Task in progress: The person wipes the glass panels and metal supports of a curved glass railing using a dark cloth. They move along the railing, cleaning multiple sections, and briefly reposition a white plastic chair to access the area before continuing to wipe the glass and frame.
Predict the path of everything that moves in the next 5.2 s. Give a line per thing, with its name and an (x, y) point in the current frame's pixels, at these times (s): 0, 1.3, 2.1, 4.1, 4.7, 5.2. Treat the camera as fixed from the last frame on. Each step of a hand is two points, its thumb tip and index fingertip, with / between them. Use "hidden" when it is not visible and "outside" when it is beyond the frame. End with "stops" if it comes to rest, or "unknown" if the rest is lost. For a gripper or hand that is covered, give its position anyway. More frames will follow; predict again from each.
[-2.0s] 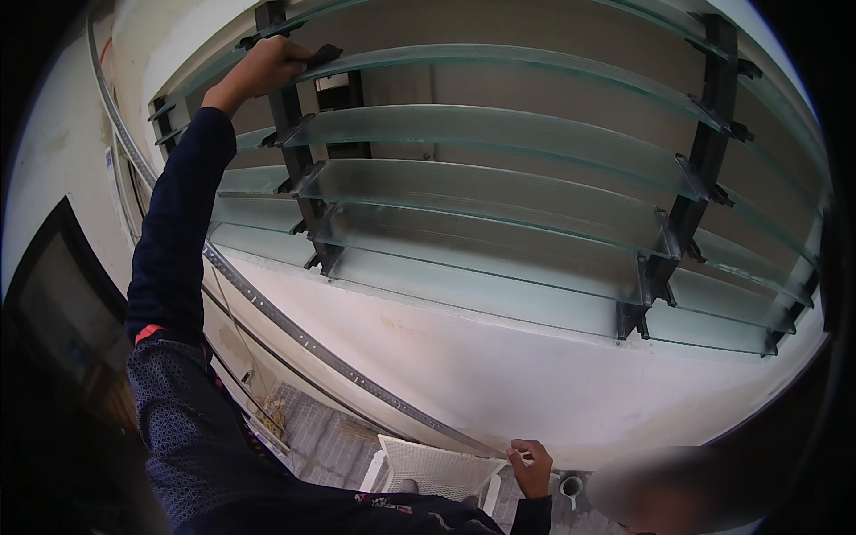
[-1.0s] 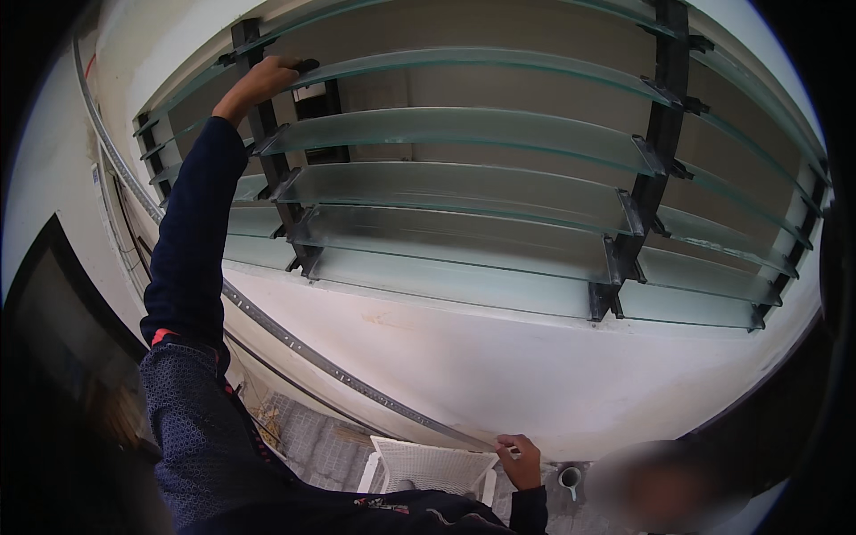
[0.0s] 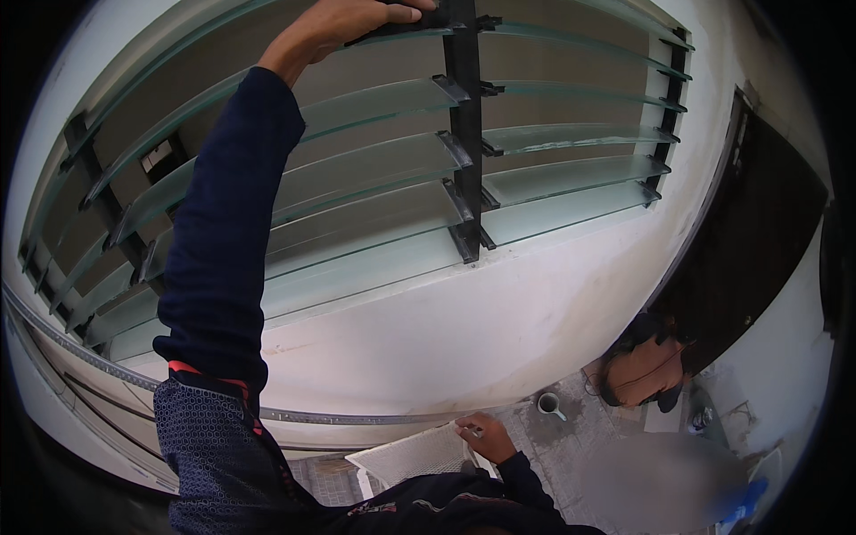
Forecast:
dark cloth: (421, 19) (445, 16) (401, 25) (83, 206) (149, 251) (154, 286)
white cigarette: (476, 431) (450, 445) (447, 441) (443, 441) (428, 442) (427, 450)
left hand: (410, 13)/(418, 15) (421, 17)/(433, 6) (393, 39)/(401, 24) (73, 216)/(80, 196) (142, 268)/(152, 242) (142, 278)/(151, 261)
right hand: (458, 431)/(460, 425) (434, 442)/(437, 436) (427, 442)/(429, 435) (427, 445)/(428, 438) (414, 448)/(413, 440) (413, 455)/(412, 447)

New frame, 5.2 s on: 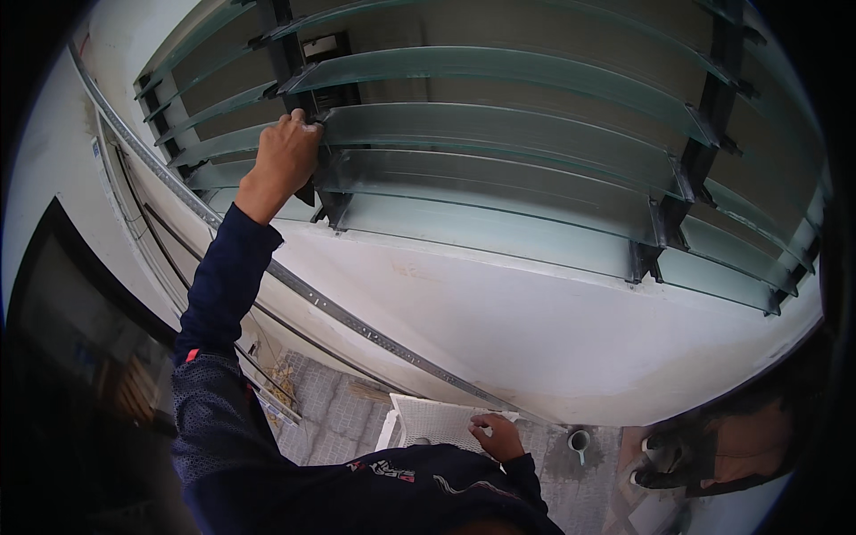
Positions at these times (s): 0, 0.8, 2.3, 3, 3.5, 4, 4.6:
dark cloth: (310, 154) (305, 80) (325, 67) (317, 67) (333, 35) (630, 46) (551, 28)
left hand: (299, 141)/(317, 129) (273, 71)/(285, 60) (318, 79)/(311, 78) (221, 112)/(228, 102) (300, 38)/(307, 14) stops
right hand: (472, 429)/(475, 421) (470, 330)/(464, 303) (329, 61)/(321, 66) (343, 48)/(319, 51) (374, 19)/(348, 10) (670, 55)/(649, 27) (598, 32)/(573, 17)

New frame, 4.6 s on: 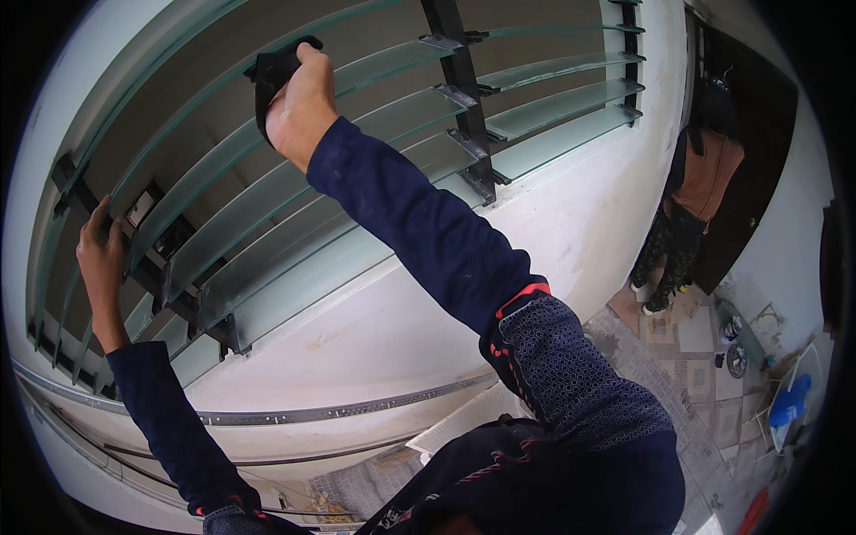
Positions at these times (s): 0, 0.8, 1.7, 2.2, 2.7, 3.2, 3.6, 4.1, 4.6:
dark cloth: (274, 74) (318, 48) outside (210, 45) (96, 179) (153, 143) (127, 173) (155, 142) (132, 156)
right hand: (310, 46)/(286, 51) (336, 18)/(334, 25) outside (226, 18)/(203, 24) (98, 146)/(87, 160) (62, 133)/(73, 120) (75, 158)/(89, 139) (110, 114)/(118, 103) (85, 134)/(107, 116)

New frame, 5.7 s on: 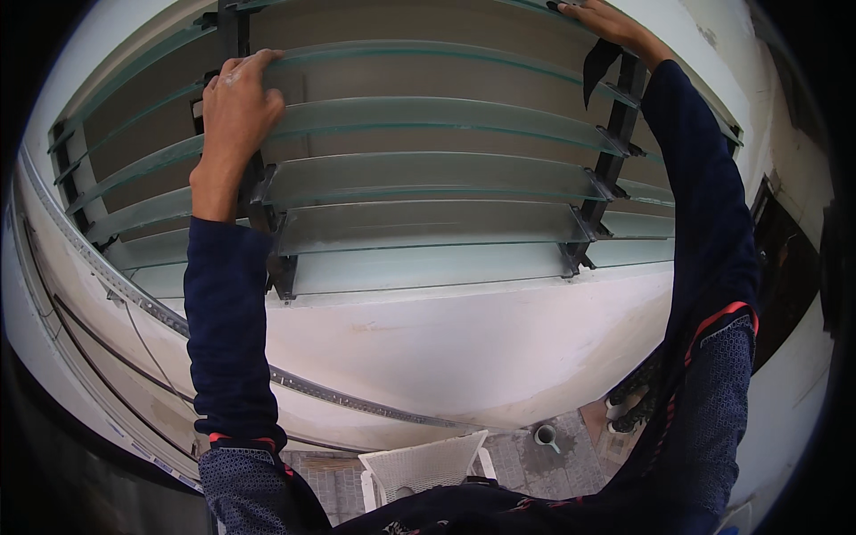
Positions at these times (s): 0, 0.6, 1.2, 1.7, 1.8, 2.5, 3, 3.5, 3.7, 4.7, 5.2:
dark cloth: (598, 60) (352, 27) (381, 50) (308, 130) (281, 122) (257, 23) (262, 26) (552, 47) (601, 81) hidden hidden
white cigarette: hidden hidden hidden hidden hidden hidden (604, 395) (592, 399) (588, 411) (566, 420) (555, 421)
left hand: (259, 91)/(274, 51) (264, 90)/(280, 50) (256, 91)/(271, 50) (283, 103)/(286, 88) (248, 98)/(264, 93) (210, 24)/(223, 23) outside/(252, 1) (509, 2)/outside (550, 22)/(565, 14) (635, 50)/(633, 45) unknown
right hand: (560, 7)/(584, 23) outside (375, 31)/(377, 30) (300, 94)/(328, 126) (348, 80)/(344, 113) (604, 291)/(588, 295) (620, 379)/(612, 380) (609, 385)/(600, 385) (605, 400)/(597, 400) (577, 404)/(569, 405) (568, 402)/(560, 405)

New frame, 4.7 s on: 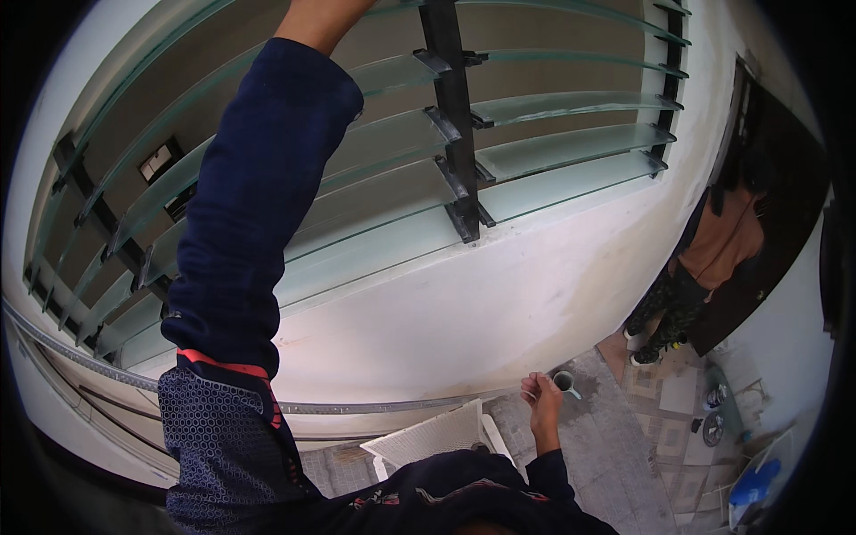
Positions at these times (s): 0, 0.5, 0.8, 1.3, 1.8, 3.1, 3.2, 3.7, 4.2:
dark cloth: hidden hidden hidden (109, 156) (80, 186) (413, 161) (414, 151) (173, 267) (234, 351)
white cigarette: (530, 395) (520, 396) (503, 385) (496, 393) (475, 390) hidden hidden hidden hidden
right hand: (541, 375)/(533, 377) (530, 373)/(523, 377) (511, 362)/(504, 367) (503, 370)/(495, 376) (478, 368)/(471, 373) (486, 380)/(478, 386) (489, 384)/(480, 389) (474, 381)/(467, 387) (477, 385)/(470, 390)

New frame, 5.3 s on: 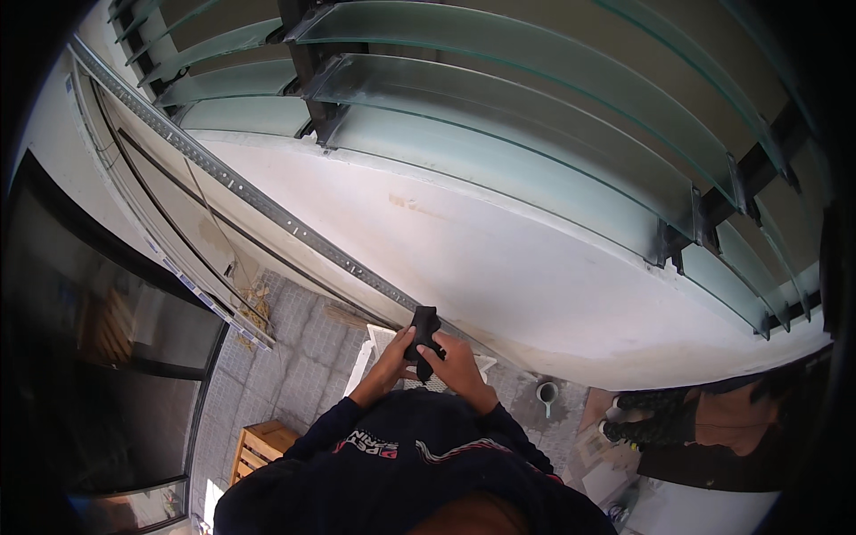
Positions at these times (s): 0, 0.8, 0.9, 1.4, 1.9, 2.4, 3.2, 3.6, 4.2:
dark cloth: (424, 340) (359, 66) (381, 58) (691, 210) (685, 254) (426, 163) (552, 169) (640, 250) (376, 149)
white cigarette: hidden (464, 367) (474, 370) (501, 377) (497, 378) (496, 386) (494, 386) (501, 384) (495, 380)
left hand: (412, 329)/(423, 330) (371, 77)/(349, 61) (404, 68)/(377, 54) (690, 240)/(701, 219) (667, 256)/(682, 254) (407, 163)/(418, 143) (562, 184)/(560, 161) (632, 257)/(641, 247) (377, 156)/(375, 141)
right hand: (420, 351)/(432, 347) (460, 364)/(464, 352) (460, 366)/(465, 353) (491, 371)/(496, 362) (488, 372)/(490, 364) (483, 378)/(483, 371) (484, 379)/(485, 372) (491, 377)/(493, 369) (482, 374)/(484, 367)

